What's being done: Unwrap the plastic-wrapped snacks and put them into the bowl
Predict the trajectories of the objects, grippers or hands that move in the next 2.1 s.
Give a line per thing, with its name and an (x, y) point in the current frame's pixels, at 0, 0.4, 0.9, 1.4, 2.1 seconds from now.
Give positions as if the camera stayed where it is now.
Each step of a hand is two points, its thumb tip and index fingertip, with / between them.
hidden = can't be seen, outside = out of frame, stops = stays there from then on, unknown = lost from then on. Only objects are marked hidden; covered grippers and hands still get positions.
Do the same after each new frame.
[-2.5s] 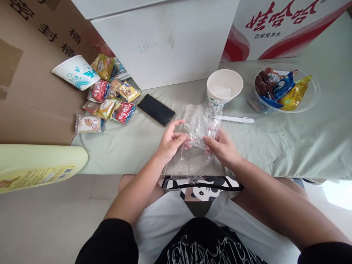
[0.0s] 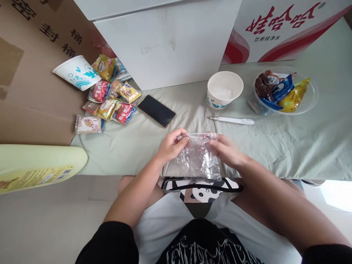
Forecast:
clear plastic wrap: (198, 154) (198, 148) (197, 148) (198, 143) (203, 142)
left hand: (192, 136)/(187, 140) (196, 143)/(191, 135) (192, 139)/(186, 137) (189, 136)/(186, 134) (189, 136)/(187, 138)
right hand: (205, 139)/(201, 144) (201, 146)/(200, 138) (207, 138)/(208, 137) (208, 147)/(203, 126) (212, 136)/(211, 132)

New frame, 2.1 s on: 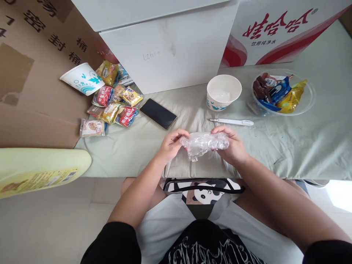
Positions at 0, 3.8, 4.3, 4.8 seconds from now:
clear plastic wrap: (203, 143) (208, 133) (208, 124) (205, 129)
right hand: (212, 137)/(211, 134) (211, 133)/(215, 133) (214, 128)/(220, 129) (201, 138)/(203, 142)

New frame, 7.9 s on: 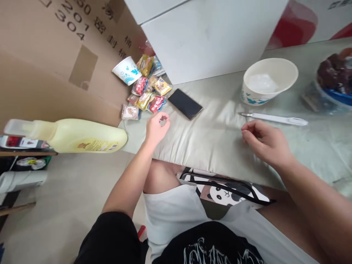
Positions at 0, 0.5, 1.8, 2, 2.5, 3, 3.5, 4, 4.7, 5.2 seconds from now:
clear plastic wrap: (157, 104) (152, 106) (221, 122) (217, 121) (210, 124) (211, 119) (214, 129) (218, 140) (214, 140) (208, 131)
red and blue snack packets: (157, 104) (152, 105) (220, 121) (218, 120) (229, 128) (213, 118) (215, 126) (215, 126) (230, 123) outside
white-handled craft knife: (274, 118) (274, 118) (256, 122) (279, 117) (297, 121) (286, 119) (302, 124) stops
left hand: (168, 118)/(168, 117) (151, 108)/(149, 104) (212, 116)/(213, 107) (210, 117)/(204, 105) (204, 113)/(202, 118) (187, 114)/(184, 107) (208, 153)/(209, 155) (205, 134)/(205, 132) (197, 118)/(197, 122) (195, 111)/(183, 125)
right hand: (242, 132)/(243, 133) (248, 129)/(247, 129) (260, 124)/(253, 122) (278, 120)/(273, 116) (235, 136)/(229, 126) (277, 123)/(269, 118) (244, 141)/(234, 133) (235, 137)/(237, 136) (225, 129)/(223, 120) outside

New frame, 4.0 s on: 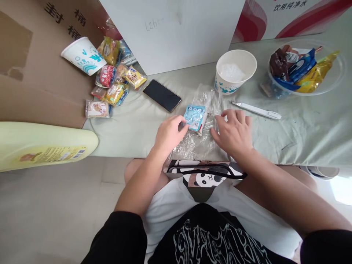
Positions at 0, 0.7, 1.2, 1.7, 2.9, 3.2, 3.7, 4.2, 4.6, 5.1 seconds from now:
clear plastic wrap: (198, 131) (196, 129) (192, 121) (196, 123) (195, 134) (197, 120) (195, 119) (199, 114) (198, 115) (193, 112)
red and blue snack packets: (195, 118) (207, 111) (304, 66) (311, 57) (314, 63) stops
left hand: (186, 126)/(185, 124) (176, 109)/(176, 114) (174, 103)/(163, 119) (178, 106)/(169, 121) (165, 109)/(162, 124) (176, 120)/(169, 101) (156, 100)/(156, 110) (175, 114)/(173, 109) (172, 101)/(171, 113) (158, 91)/(161, 101)
right hand: (213, 126)/(214, 124) (203, 118)/(201, 110) (296, 80)/(307, 60) (303, 72)/(307, 65) (204, 119)/(204, 116) (217, 108)/(221, 110) (231, 101)/(230, 107) (229, 102)/(229, 104) (224, 105)/(225, 109) (222, 113)/(224, 97)

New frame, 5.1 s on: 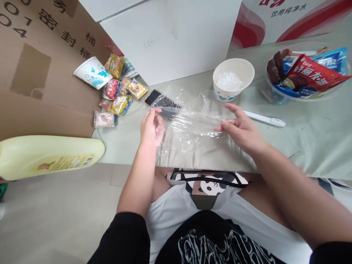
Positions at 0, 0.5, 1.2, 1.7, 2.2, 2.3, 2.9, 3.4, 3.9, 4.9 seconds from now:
clear plastic wrap: (191, 122) (197, 119) (200, 123) (203, 155) (204, 125) (203, 128) (202, 134) (205, 126) (204, 131) (220, 106)
left hand: (157, 103)/(160, 112) (159, 110)/(153, 113) (167, 119)/(162, 125) (170, 114)/(166, 122) (187, 121)/(200, 115) (201, 130)/(201, 123) (190, 122)/(187, 132) (197, 130)/(194, 123) (185, 121)/(184, 128) (223, 99)/(214, 104)
right hand: (219, 123)/(223, 106) (237, 112)/(242, 114) (233, 116)/(238, 121) (249, 107)/(239, 108) (205, 127)/(210, 131) (207, 125)/(211, 129) (223, 117)/(220, 130) (212, 126)/(216, 126) (223, 120)/(222, 129) (248, 114)/(240, 115)

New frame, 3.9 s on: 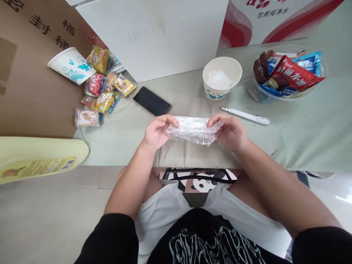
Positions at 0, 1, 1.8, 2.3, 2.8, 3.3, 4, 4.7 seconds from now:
clear plastic wrap: (194, 130) (209, 104) (221, 76) stops
white-handled craft knife: (246, 116) (246, 116) (246, 116) (246, 116) (246, 116) (246, 116) (205, 120) (239, 116)
plastic-wrapped yellow and brown snack packets: (124, 85) (124, 85) (124, 85) (124, 85) (120, 87) (173, 114) (188, 120) (181, 113)
left hand: (174, 120)/(174, 127) (212, 98)/(203, 102) (203, 73)/(202, 75) (153, 112)/(143, 124) (110, 101)/(109, 122) (171, 120)/(171, 108) (186, 128)/(185, 111) (178, 116)/(173, 116)
right hand: (212, 118)/(211, 127) (235, 112)/(228, 113) (238, 106)/(236, 111) (168, 125)/(170, 127) (128, 94)/(118, 84) (182, 122)/(182, 114) (206, 121)/(202, 119) (211, 121)/(208, 116)

